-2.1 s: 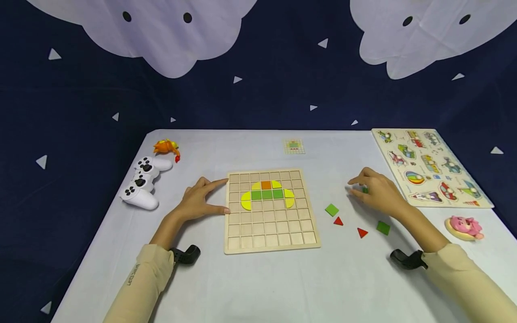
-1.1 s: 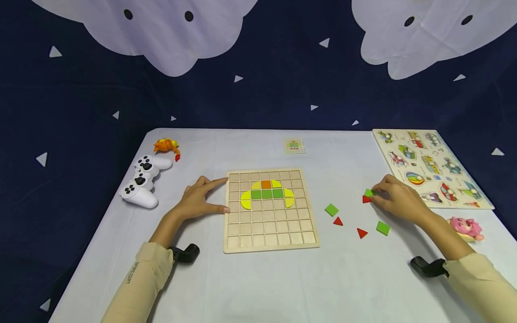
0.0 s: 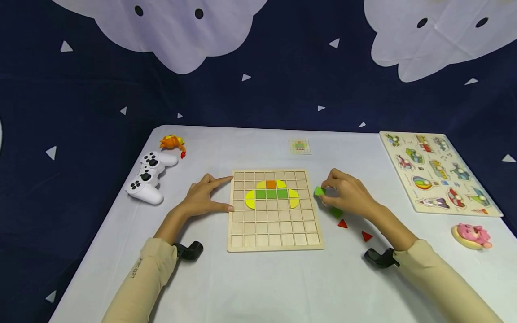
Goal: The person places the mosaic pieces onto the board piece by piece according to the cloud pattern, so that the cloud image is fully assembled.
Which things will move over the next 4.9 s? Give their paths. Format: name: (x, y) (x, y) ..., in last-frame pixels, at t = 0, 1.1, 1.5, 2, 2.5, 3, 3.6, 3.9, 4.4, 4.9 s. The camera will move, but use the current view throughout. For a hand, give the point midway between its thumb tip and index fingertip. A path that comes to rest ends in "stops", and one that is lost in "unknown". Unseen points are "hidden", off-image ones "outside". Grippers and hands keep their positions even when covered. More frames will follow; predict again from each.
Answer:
green square tile: (319, 192) (267, 205) (260, 204) stops
green square tile: (336, 213) (336, 213) (336, 213) (336, 213) (336, 213) (336, 212) (335, 212) (336, 210) (334, 208) (323, 204)
right hand: (323, 195) (269, 206) (262, 206) (263, 208) (264, 204) (314, 203) (339, 211) (341, 211) (338, 212) (328, 206)

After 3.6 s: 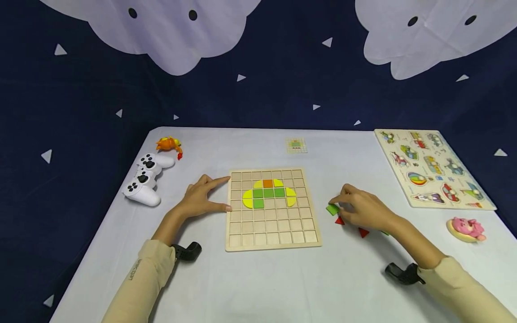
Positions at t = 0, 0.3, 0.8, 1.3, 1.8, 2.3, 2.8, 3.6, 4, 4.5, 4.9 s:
green square tile: (332, 209) (332, 207) (331, 205) (320, 201) (285, 203) (272, 203) stops
right hand: (336, 208) (338, 208) (335, 209) (325, 204) (289, 206) (275, 205) (277, 207) (275, 206) (273, 206) (317, 202) (365, 216)

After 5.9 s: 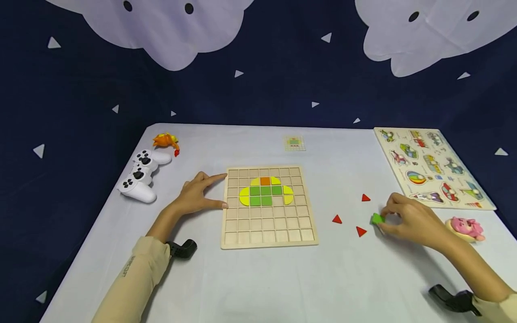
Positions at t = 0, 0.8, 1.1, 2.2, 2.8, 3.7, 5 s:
green square tile: (377, 219) (319, 207) (306, 207) (277, 200) stops
red triangle tile: (337, 220) (337, 220) (337, 220) (337, 220) (337, 220) (337, 220) (307, 212)
right hand: (380, 224) (322, 210) (309, 210) (279, 203) (282, 205) (335, 216) (309, 214)

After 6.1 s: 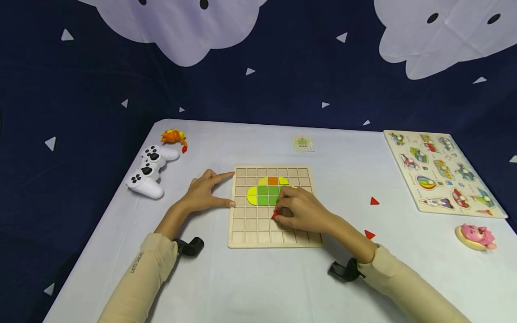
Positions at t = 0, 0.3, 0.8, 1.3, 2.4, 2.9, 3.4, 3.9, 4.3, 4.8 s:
red triangle tile: (275, 214) (268, 214) (262, 214) stops
red triangle tile: (369, 235) (369, 235) (369, 235) (369, 235) hidden (371, 232) (368, 231) (357, 225) (331, 218) (302, 214)
right hand: (276, 217) (268, 215) (263, 217) (264, 216) (351, 225) (369, 234) (367, 235) (358, 230) (332, 223) (301, 219)

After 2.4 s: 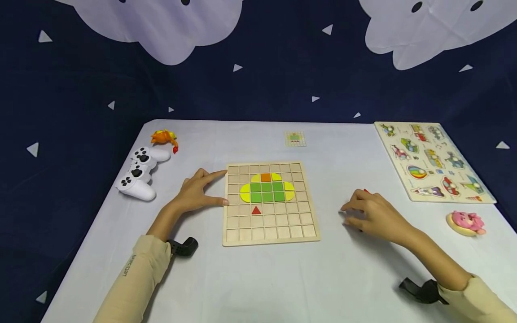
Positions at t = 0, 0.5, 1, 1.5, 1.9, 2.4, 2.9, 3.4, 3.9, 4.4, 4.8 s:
red triangle tile: hidden (363, 225) (360, 223) (349, 218) (324, 213) (294, 210) (274, 206) (267, 209) stops
right hand: (344, 218) (362, 227) (360, 227) (350, 222) (325, 217) (294, 215) (273, 210) (267, 211) (268, 211) (269, 214) (287, 209)

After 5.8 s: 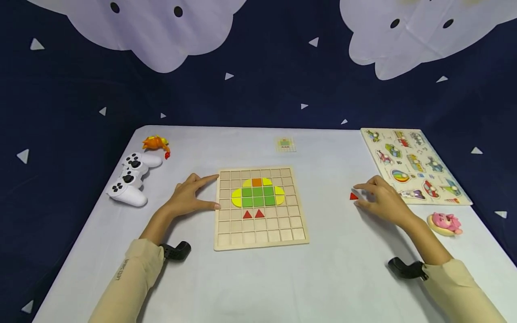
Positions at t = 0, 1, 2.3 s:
red triangle tile: (353, 196) (353, 200) (293, 205)
right hand: (357, 196) (356, 201) (294, 208)

